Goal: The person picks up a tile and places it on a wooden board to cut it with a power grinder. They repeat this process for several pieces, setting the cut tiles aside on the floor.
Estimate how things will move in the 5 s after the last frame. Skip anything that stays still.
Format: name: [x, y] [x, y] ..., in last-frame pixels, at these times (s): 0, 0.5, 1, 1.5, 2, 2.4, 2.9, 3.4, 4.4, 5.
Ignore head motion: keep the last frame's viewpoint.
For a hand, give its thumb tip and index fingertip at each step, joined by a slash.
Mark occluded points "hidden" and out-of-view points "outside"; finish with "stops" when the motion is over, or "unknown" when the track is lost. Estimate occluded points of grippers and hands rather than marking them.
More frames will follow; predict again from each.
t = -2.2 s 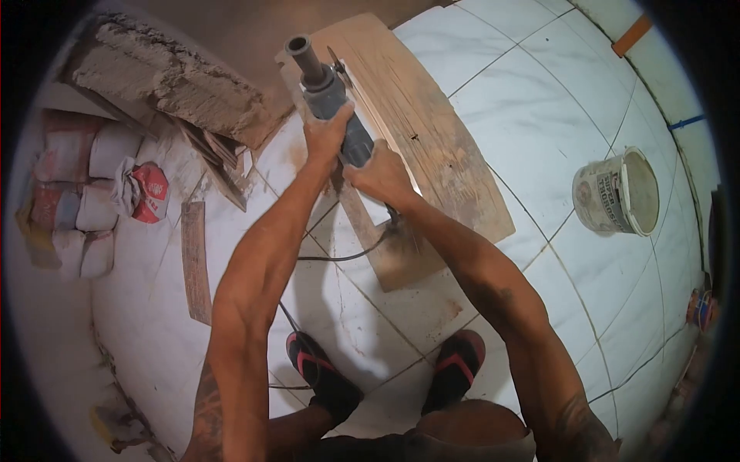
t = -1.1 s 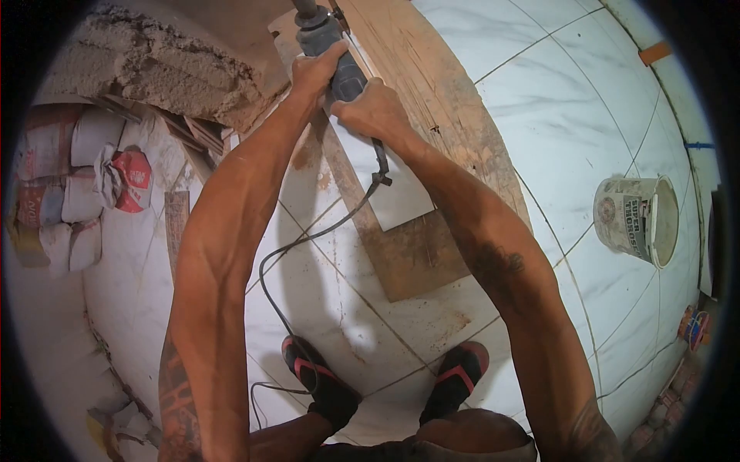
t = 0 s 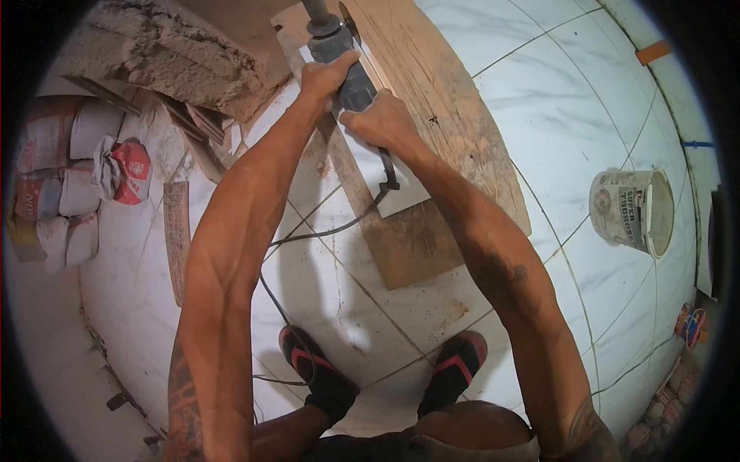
grey angle grinder: [341, 65] [348, 76] [355, 92] [365, 111] [378, 141] [376, 136] [387, 158] [392, 169] [413, 217] [420, 236]
left hand: [358, 53]/[348, 62] [365, 67]/[356, 74] [374, 84]/[365, 91] [385, 104]/[375, 110] [400, 131]/[390, 137] [396, 123]/[386, 128] [405, 149]/[396, 153] [411, 159]/[401, 162] [438, 215]/[427, 214] [445, 236]/[432, 231]
right hand: [347, 121]/[377, 113] [355, 138]/[387, 126] [365, 158]/[397, 144] [375, 180]/[407, 162] [391, 212]/[418, 191] [386, 204]/[415, 183] [397, 231]/[426, 207] [402, 242]/[431, 216] [421, 281]/[444, 254] [429, 300]/[453, 277]

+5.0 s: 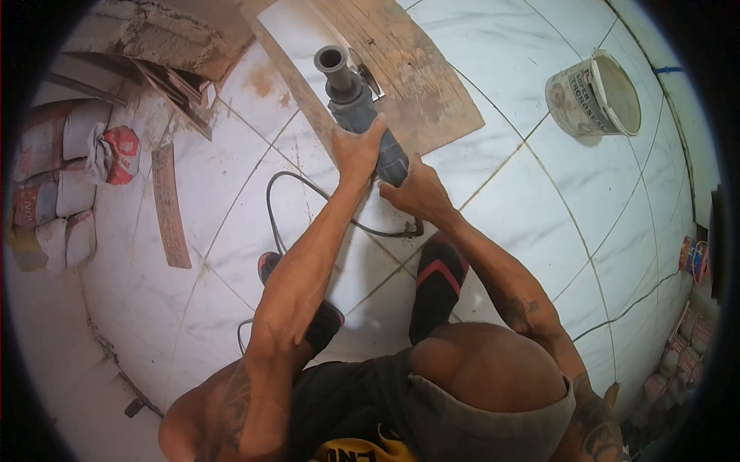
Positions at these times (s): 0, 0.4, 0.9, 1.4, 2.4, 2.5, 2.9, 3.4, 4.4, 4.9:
grey angle grinder: [364, 125] [371, 134] [374, 138] [339, 103] [336, 55] [346, 51] [408, 48] [422, 55] stops
white tile with brown back: [304, 53] [304, 53] [304, 53] [304, 53] [304, 53] [304, 53] [304, 53] [298, 30] [293, 35] [277, 35]
left hand: [384, 115]/[376, 120] [389, 127]/[376, 129] [389, 133]/[382, 137] [352, 97]/[345, 99] [358, 56]/[336, 67] [369, 56]/[343, 65] [350, 80]/[312, 82] [350, 116]/[322, 85] [333, 101]/[280, 83] [302, 99]/[270, 83]
right hand: [386, 187]/[410, 168] [392, 196]/[413, 176] [398, 202]/[415, 182] [360, 173]/[386, 147] [347, 123]/[371, 105] [352, 121]/[371, 108] [409, 104]/[434, 88] [420, 107]/[443, 98] stops

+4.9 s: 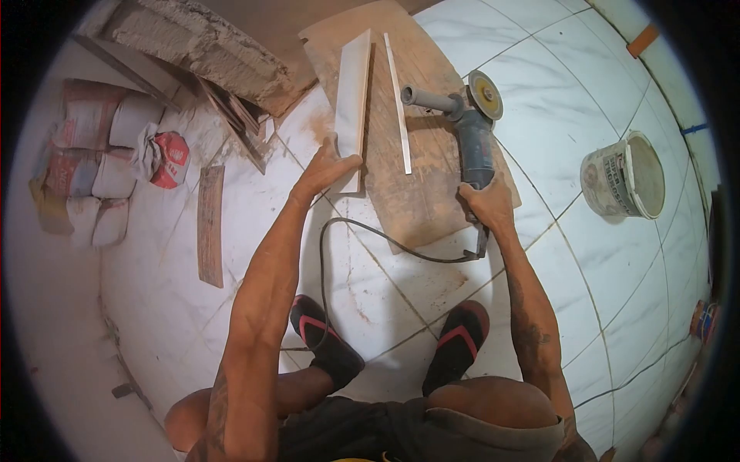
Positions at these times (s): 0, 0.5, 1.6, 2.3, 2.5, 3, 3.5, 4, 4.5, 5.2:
white tile with brown back: [353, 106] [355, 111] [265, 192] [176, 192] [185, 154] [197, 138] [208, 141] stops
left hand: [361, 161]/[331, 135] [372, 172]/[328, 138] [248, 252]/[238, 253] [189, 203]/[188, 210] [198, 160]/[196, 167] [217, 144]/[213, 148] [232, 143]/[230, 149] [237, 147]/[232, 154] [240, 150]/[240, 155] [245, 155]/[238, 159]
right hand: [466, 188]/[491, 179] [465, 187]/[490, 179] [463, 185]/[486, 170] [470, 183]/[481, 172] [469, 183]/[482, 169] [454, 183]/[471, 173] [465, 184]/[479, 172] [463, 182]/[472, 177] [466, 180]/[478, 177] [459, 182]/[469, 178]

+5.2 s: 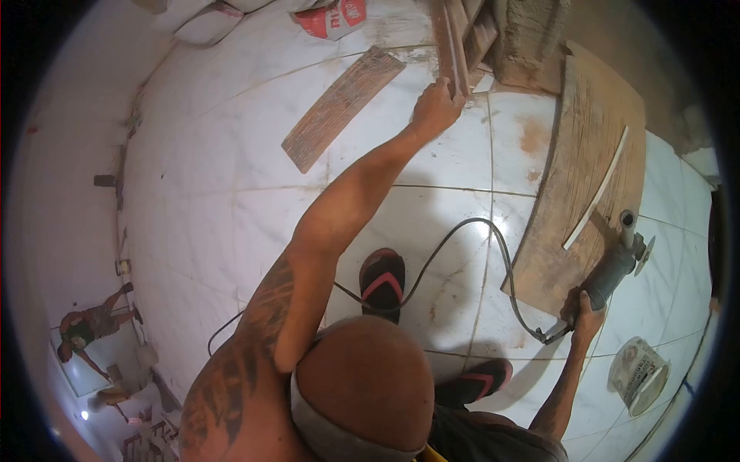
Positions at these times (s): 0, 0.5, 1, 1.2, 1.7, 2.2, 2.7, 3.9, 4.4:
white tile with brown back: [451, 49] [429, 60] [360, 77] [331, 82] [345, 96] [345, 103] [348, 97] [378, 105] [378, 105]
thin white tile strip: [602, 189] [602, 189] [602, 189] [602, 189] [602, 189] [602, 189] [602, 189] [608, 179] [574, 183]
left hand: [463, 92]/[444, 84] [411, 80]/[402, 85] [320, 106]/[320, 110] [294, 121]/[290, 119] [312, 152]/[313, 140] [317, 158]/[318, 143] [317, 146]/[311, 135] [578, 236]/[569, 220] [530, 241]/[530, 232]

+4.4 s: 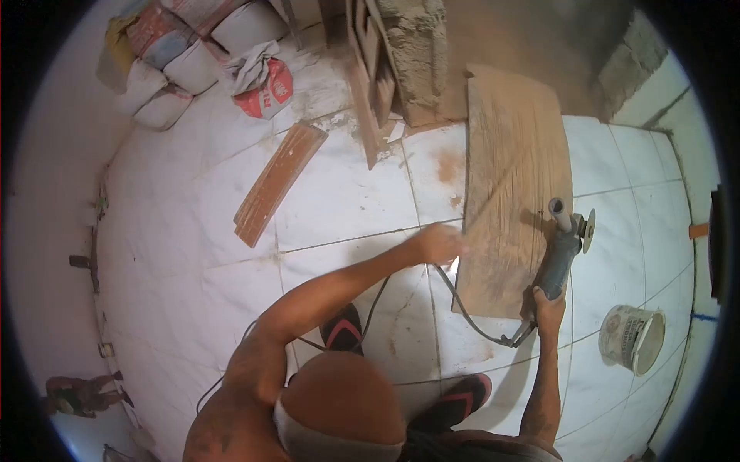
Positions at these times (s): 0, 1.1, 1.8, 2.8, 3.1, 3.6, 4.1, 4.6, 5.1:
thin white tile strip: [491, 194] [397, 186] [396, 111] hidden hidden hidden hidden hidden hidden
white tile with brown back: [362, 106] [362, 106] [362, 106] [347, 113] [328, 133] [341, 241] [457, 226] [489, 203] [500, 225]
left hand: [461, 259]/[459, 251] [398, 237]/[392, 246] [409, 131]/[404, 134] [337, 131]/[330, 124] [307, 152]/[311, 142] [275, 243]/[287, 233] [446, 183]/[453, 185] [503, 147]/[505, 146] [524, 168]/[530, 171]

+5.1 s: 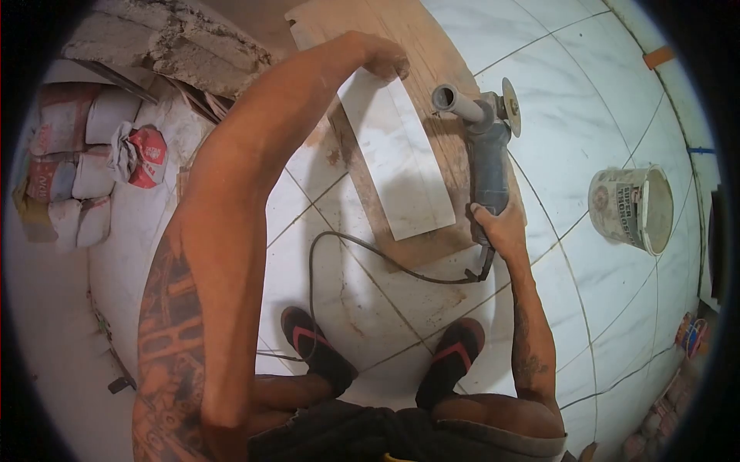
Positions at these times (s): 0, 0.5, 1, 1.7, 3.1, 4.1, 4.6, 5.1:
grey angle grinder: [487, 146] [486, 146] [487, 151] [487, 151] [367, 163] [346, 29] stops
white tile with brown back: [399, 152] [389, 141] [389, 138] [383, 111] [390, 116] stops
left hand: [387, 78]/[400, 76] [413, 229]/[417, 184] [404, 231]/[394, 181] [392, 199]/[382, 169] [344, 171]/[325, 135] [368, 32]/[361, 42] stops
right hand: [475, 205]/[495, 191] [475, 206]/[488, 195] [475, 209]/[483, 204] [476, 210]/[481, 212] [392, 246]/[399, 222] [345, 79]/[369, 72] [341, 70]/[362, 71] [339, 70]/[363, 71]

